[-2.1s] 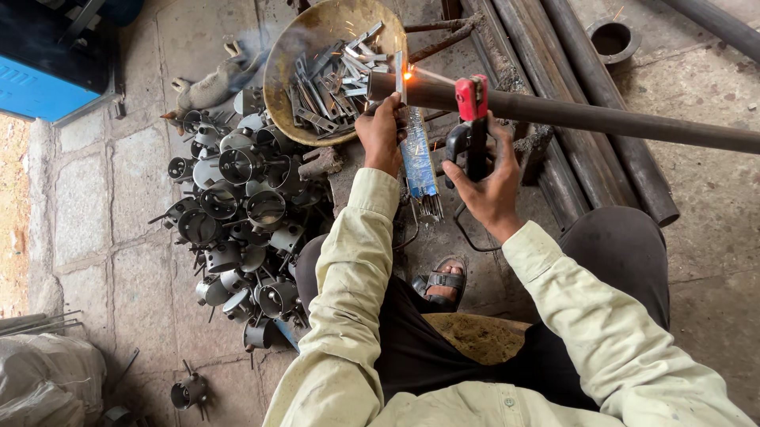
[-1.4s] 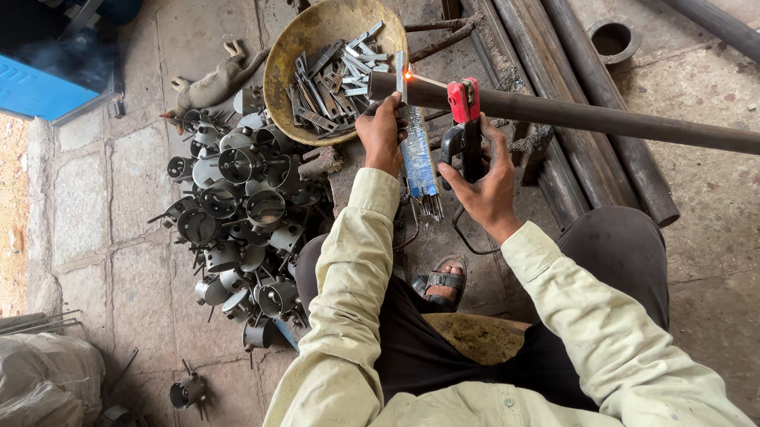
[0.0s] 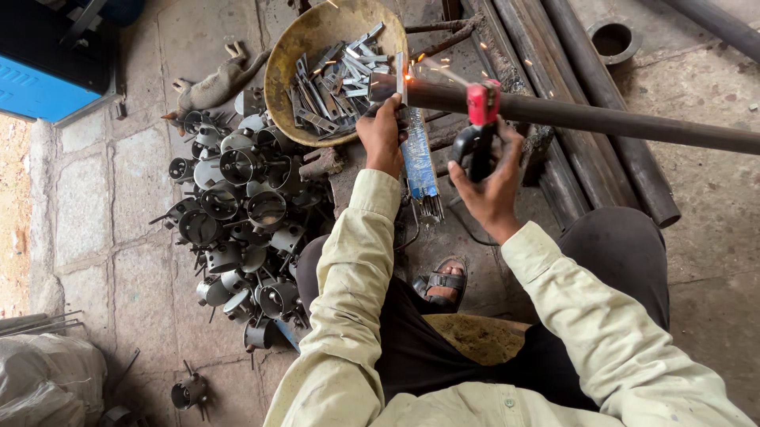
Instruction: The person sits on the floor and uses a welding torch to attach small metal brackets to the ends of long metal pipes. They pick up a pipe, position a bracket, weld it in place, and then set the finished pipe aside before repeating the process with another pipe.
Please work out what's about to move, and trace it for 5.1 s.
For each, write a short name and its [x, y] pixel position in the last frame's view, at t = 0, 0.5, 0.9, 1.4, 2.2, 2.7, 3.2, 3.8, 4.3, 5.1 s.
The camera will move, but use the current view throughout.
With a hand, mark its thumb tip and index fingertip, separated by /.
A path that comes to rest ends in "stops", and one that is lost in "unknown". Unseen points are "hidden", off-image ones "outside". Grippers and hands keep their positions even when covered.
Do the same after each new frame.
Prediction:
right hand: [450, 163]/[491, 125] [441, 167]/[478, 127] [441, 167]/[477, 128] [441, 169]/[474, 131] [447, 164]/[481, 127] [444, 166]/[478, 127] [444, 166]/[476, 128] [444, 167]/[476, 129] [450, 158]/[482, 118] [446, 162]/[481, 115]

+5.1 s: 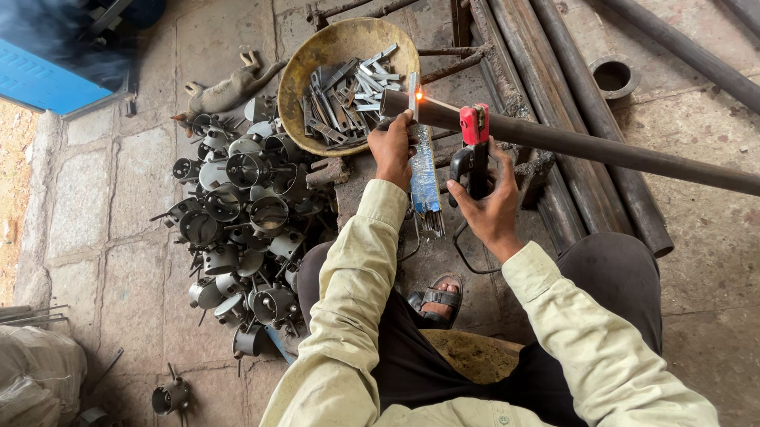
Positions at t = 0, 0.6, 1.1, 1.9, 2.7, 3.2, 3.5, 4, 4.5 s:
left hand: [408, 112]/[408, 122] [408, 111]/[410, 121] [405, 114]/[411, 122] [406, 114]/[408, 123] [405, 115]/[408, 123] [374, 111]/[375, 118] [355, 105]/[358, 109] [344, 104]/[346, 111] [343, 106]/[346, 110]
right hand: [450, 181]/[486, 140] [452, 182]/[484, 145] [452, 182]/[484, 143] [452, 182]/[483, 146] [449, 184]/[484, 142] [456, 180]/[492, 139] [462, 178]/[503, 137] [456, 178]/[496, 137] [456, 180]/[493, 139]

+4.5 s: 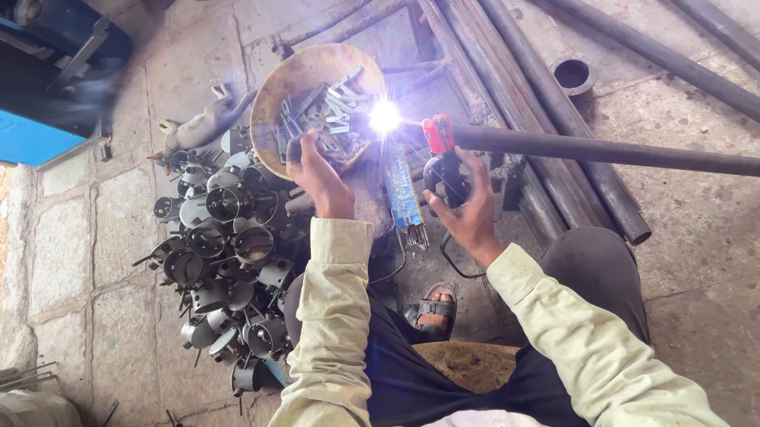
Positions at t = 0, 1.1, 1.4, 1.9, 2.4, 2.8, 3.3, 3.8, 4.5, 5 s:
red and black welding electrode holder: [443, 158] [445, 156] [444, 156] [442, 156] [453, 161] [438, 165] [437, 163] [437, 163] [496, 144] [535, 131]
left hand: [308, 133]/[312, 136] [308, 131]/[312, 140] [308, 131]/[312, 139] [307, 130]/[312, 139] [306, 130]/[312, 138] [305, 130]/[309, 140] [305, 130]/[311, 137] [306, 130]/[310, 139] [306, 135]/[307, 142] [285, 122]/[279, 117]
right hand: [427, 193]/[458, 149] [427, 191]/[457, 147] [426, 191]/[457, 147] [424, 191]/[455, 148] [445, 180]/[463, 149] [421, 200]/[450, 161] [425, 198]/[452, 154] [421, 197]/[450, 154] [441, 182]/[469, 147] [559, 143]/[520, 134]

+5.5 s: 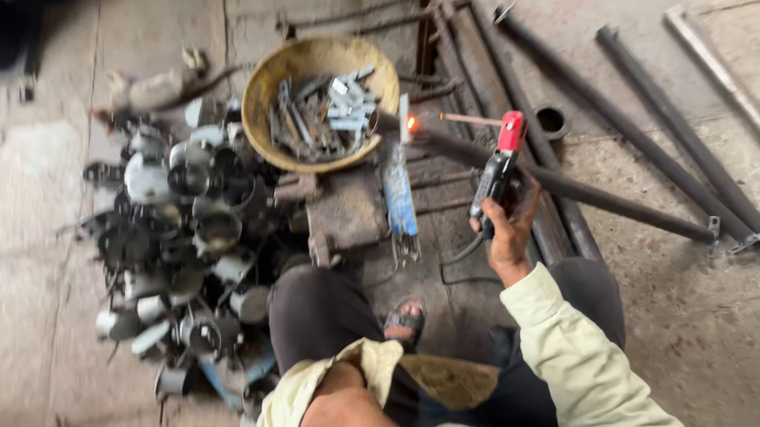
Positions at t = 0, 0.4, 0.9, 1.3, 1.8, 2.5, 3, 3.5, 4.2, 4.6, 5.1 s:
red and black welding electrode holder: [501, 166] [463, 137] [436, 136] [431, 136] [432, 134] [425, 136] [425, 135] [394, 161] [395, 165] [396, 162] [390, 165]
right hand: [489, 201]/[514, 162] [461, 175]/[477, 142] [442, 176]/[454, 143] [438, 174]/[448, 140] [438, 173]/[449, 139] [432, 173]/[440, 139] [431, 171]/[442, 140] [407, 192]/[413, 169] [405, 194]/[411, 171] [408, 191]/[413, 169] [406, 196]/[408, 175]

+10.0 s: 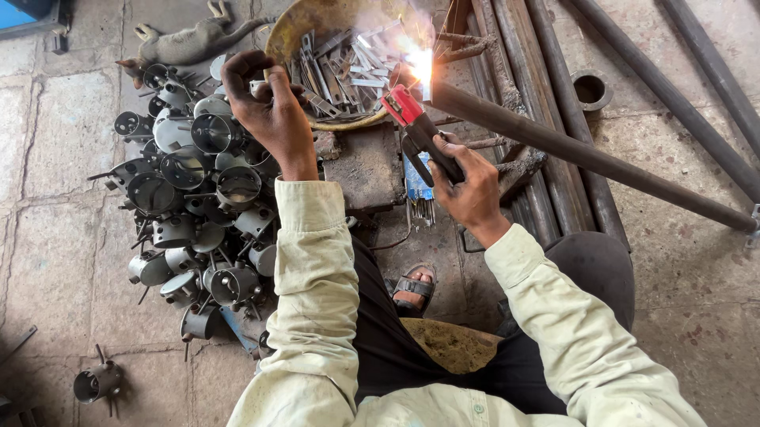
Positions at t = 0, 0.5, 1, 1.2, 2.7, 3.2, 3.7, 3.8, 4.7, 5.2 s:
red and black welding electrode holder: [420, 130] [422, 137] [669, 118] outside hidden hidden hidden hidden hidden hidden
long dark metal pipe: [574, 149] [574, 149] [574, 149] [574, 149] [588, 166] outside outside stops
small flat metal bracket: [426, 76] [426, 76] [426, 76] [426, 76] [422, 116] [591, 228] [736, 324] [754, 336] hidden hidden
long dark metal pipe: [572, 111] [572, 111] [572, 111] [572, 111] [572, 111] [572, 111] [677, 60] [671, 58] [620, 81] [576, 122]
left hand: [275, 69]/[262, 58] [276, 73]/[262, 62] [300, 88]/[287, 80] [453, 136]/[454, 124] [568, 145]/[514, 132] [576, 203]/[577, 182] [483, 229]/[481, 203] [482, 226]/[481, 201] [469, 244]/[463, 220] [473, 231]/[467, 208]
right hand: [433, 164]/[438, 141] [436, 167]/[442, 144] [710, 152]/[662, 133] outside [621, 195]/[627, 167] [713, 123]/[732, 117] [584, 189]/[605, 183] [591, 200]/[616, 192] [570, 197]/[590, 192] [513, 240]/[559, 216]

